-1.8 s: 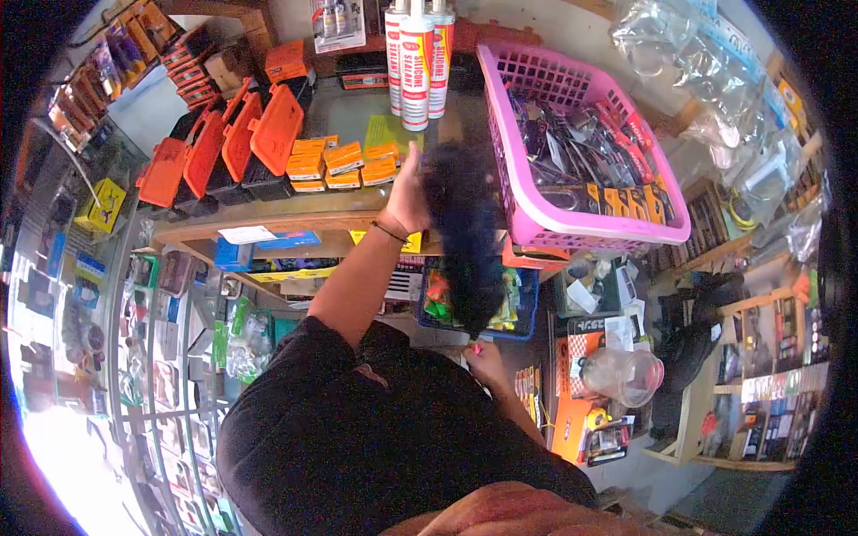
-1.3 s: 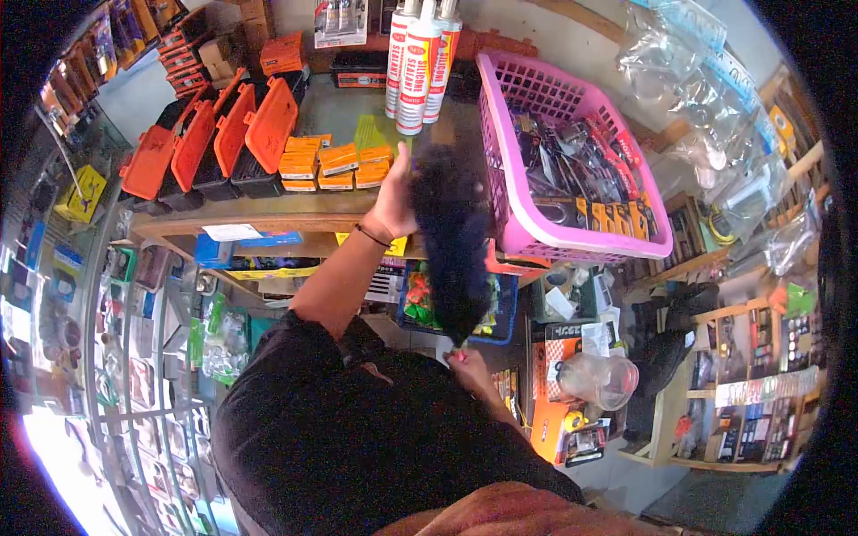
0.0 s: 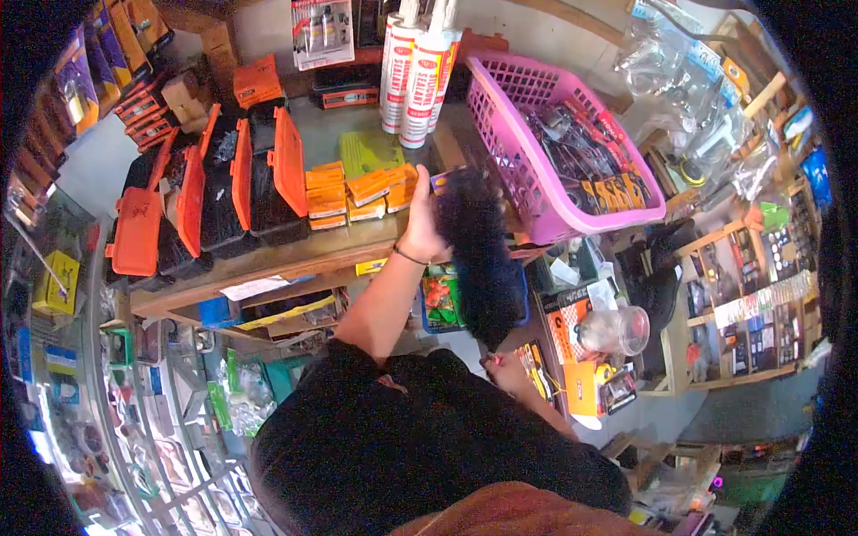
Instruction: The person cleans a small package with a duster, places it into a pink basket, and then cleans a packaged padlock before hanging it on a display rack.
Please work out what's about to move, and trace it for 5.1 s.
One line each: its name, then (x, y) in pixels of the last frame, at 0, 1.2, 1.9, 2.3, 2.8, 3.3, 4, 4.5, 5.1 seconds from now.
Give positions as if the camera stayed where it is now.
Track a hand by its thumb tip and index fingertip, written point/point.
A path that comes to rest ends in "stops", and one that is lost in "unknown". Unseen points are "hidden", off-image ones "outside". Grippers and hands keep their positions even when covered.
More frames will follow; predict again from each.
black feather duster with pink handle: (481, 268) (511, 257) (490, 261) (475, 276) (462, 276) (474, 274) (501, 257) (497, 263) (487, 267)
purple and yellow padlock package: (442, 188) (457, 204) (465, 202) (469, 200) (463, 201) (461, 201) (445, 187) (445, 189) (465, 201)
left hand: (414, 163)/(479, 169) (418, 166)/(490, 177) (426, 160)/(495, 178) (424, 163)/(486, 174) (421, 163)/(489, 174) (421, 164)/(490, 177) (417, 168)/(480, 175) (423, 162)/(487, 176) (422, 162)/(492, 183)
right hand: (486, 361)/(494, 369) (493, 355)/(501, 367) (485, 358)/(493, 370) (487, 364)/(493, 371) (485, 362)/(493, 371) (494, 359)/(504, 368) (504, 357)/(510, 364) (497, 355)/(504, 363) (498, 362)/(503, 368)

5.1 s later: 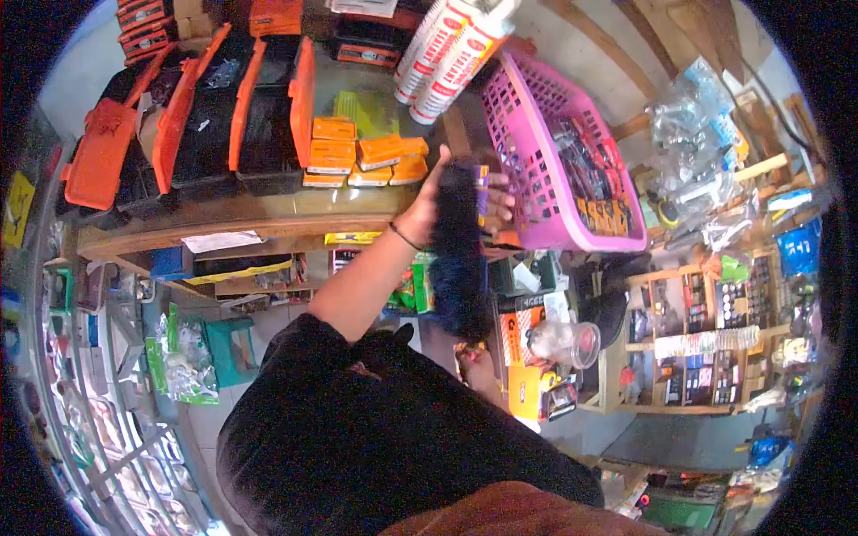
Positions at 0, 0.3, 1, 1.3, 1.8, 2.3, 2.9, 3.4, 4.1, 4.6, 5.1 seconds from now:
black feather duster with pink handle: (460, 259) (485, 257) (450, 262) (459, 256) (436, 251) (448, 225) (439, 233) (440, 239) (462, 242) (471, 238) (474, 234)
purple and yellow padlock package: (480, 192) (459, 193) (471, 193) (477, 190) (485, 186) (490, 180) (496, 173) (493, 178) hidden hidden hidden
left hand: (445, 141)/(511, 180) (439, 143)/(503, 173) (435, 141)/(506, 177) (439, 143)/(502, 173) (449, 131)/(513, 166) (452, 130)/(491, 148) (478, 128)/(516, 155) (477, 138)/(513, 160) (470, 132)/(498, 154) (459, 128)/(498, 152) (466, 131)/(498, 151)
right hand: (456, 355)/(461, 363) (459, 350)/(461, 361) (462, 354)/(461, 362) (462, 350)/(466, 361) (454, 349)/(459, 358) (462, 322)/(460, 337) (471, 318)/(466, 331) stops

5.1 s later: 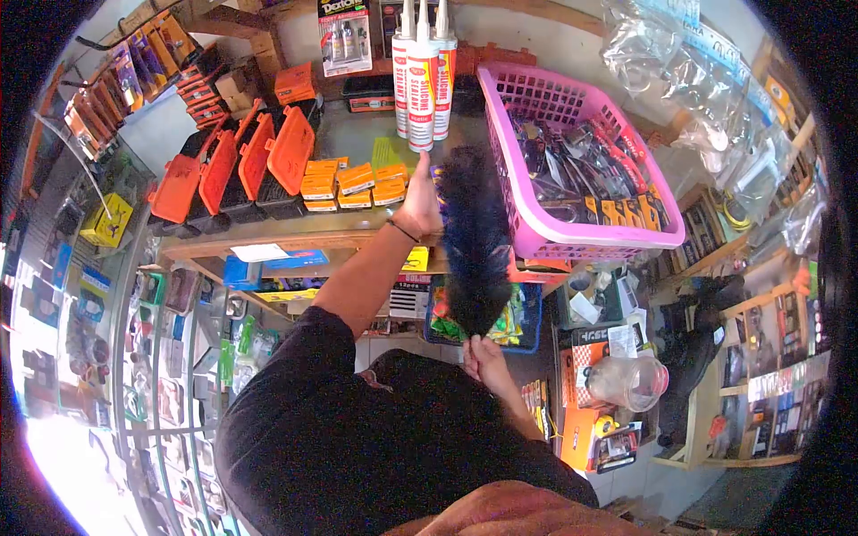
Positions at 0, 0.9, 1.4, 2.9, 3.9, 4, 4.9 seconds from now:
black feather duster with pink handle: (475, 249) (457, 252) (446, 253) (467, 247) (486, 247) (460, 256) (482, 247)
purple and yellow padlock package: hidden hidden (460, 190) hidden (447, 189) (461, 178) (443, 190)

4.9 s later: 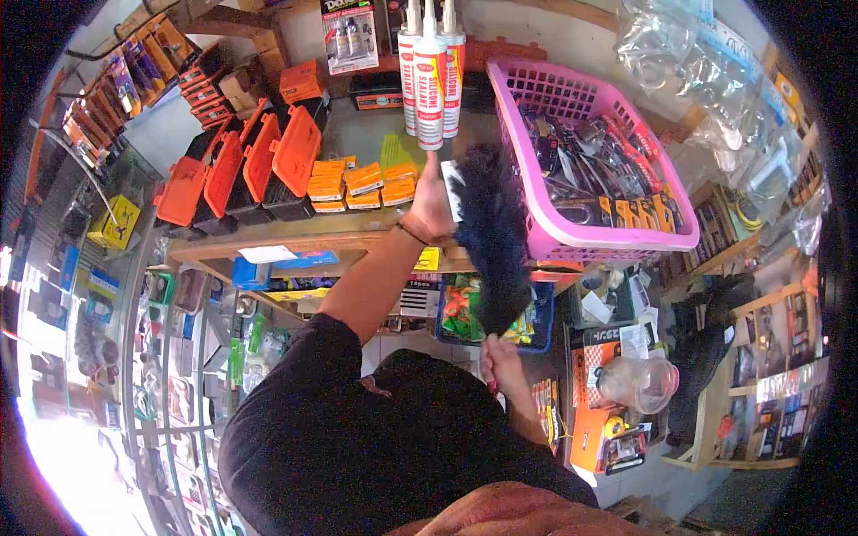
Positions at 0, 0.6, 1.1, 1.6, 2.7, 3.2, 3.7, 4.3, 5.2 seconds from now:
black feather duster with pink handle: (493, 248) (475, 254) (494, 244) (500, 242) (462, 268) (462, 261) (469, 265) (446, 265) (473, 230)
purple and yellow padlock package: (453, 190) (451, 190) (450, 190) (448, 192) (453, 194) hidden hidden (451, 196) (432, 200)
left hand: (422, 151)/(474, 163) (424, 152)/(469, 161) (423, 152)/(465, 155) (416, 157)/(460, 160) (408, 156)/(475, 173) (407, 158)/(456, 162) (406, 158)/(448, 158) (410, 162)/(464, 174) (400, 165)/(441, 174)
right hand: (486, 339)/(484, 360) (486, 339)/(486, 361) (500, 342)/(495, 363) (506, 335)/(499, 358) (478, 360)/(476, 380) (480, 354)/(475, 374) (476, 364)/(478, 382) (470, 367)/(469, 386) (507, 333)/(499, 356)

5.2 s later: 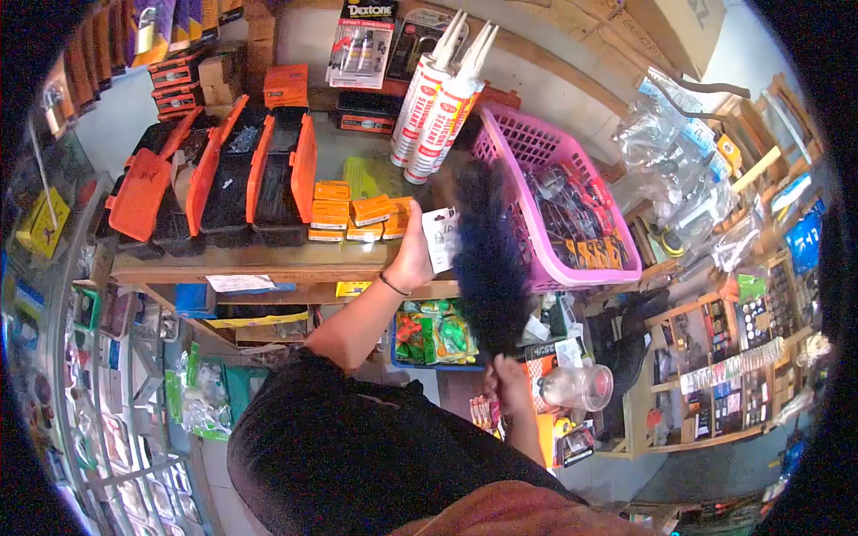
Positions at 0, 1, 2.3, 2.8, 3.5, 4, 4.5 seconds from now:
black feather duster with pink handle: (491, 271) (469, 225) (439, 240) stops
purple and yellow padlock package: (442, 239) (354, 343) (331, 344) (332, 297) (132, 151) hidden hidden
left hand: (410, 200)/(456, 216) (372, 340)/(382, 322) (335, 318)/(338, 306) (332, 342)/(341, 315) (153, 225)/(177, 202) unknown
right hand: (498, 356)/(492, 376) (476, 269)/(475, 275) (348, 370)/(330, 316) (359, 329)/(316, 289) (196, 210)/(51, 135) unknown

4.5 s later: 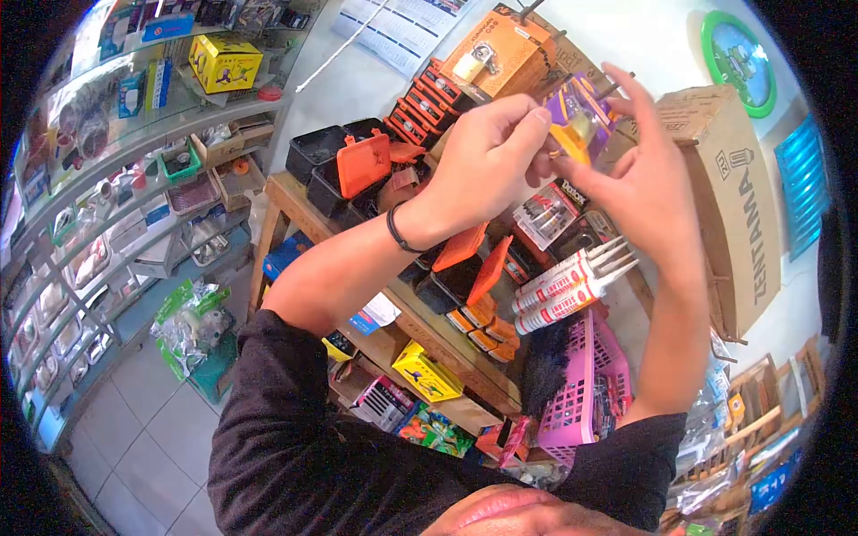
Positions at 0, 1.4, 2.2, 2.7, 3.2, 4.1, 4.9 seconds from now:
left hand: (544, 110)/(549, 145) (518, 147)/(508, 145) (573, 152)/(566, 88) (581, 243)/(608, 214) (604, 412)/(610, 408) (599, 382)/(596, 378) (584, 379)/(587, 377)
right hand: (577, 160)/(613, 70) (543, 238)/(566, 176) (538, 334)/(554, 300) (540, 409)/(551, 375) (629, 427)/(636, 423) (617, 441)/(620, 437) (617, 443)/(621, 436)

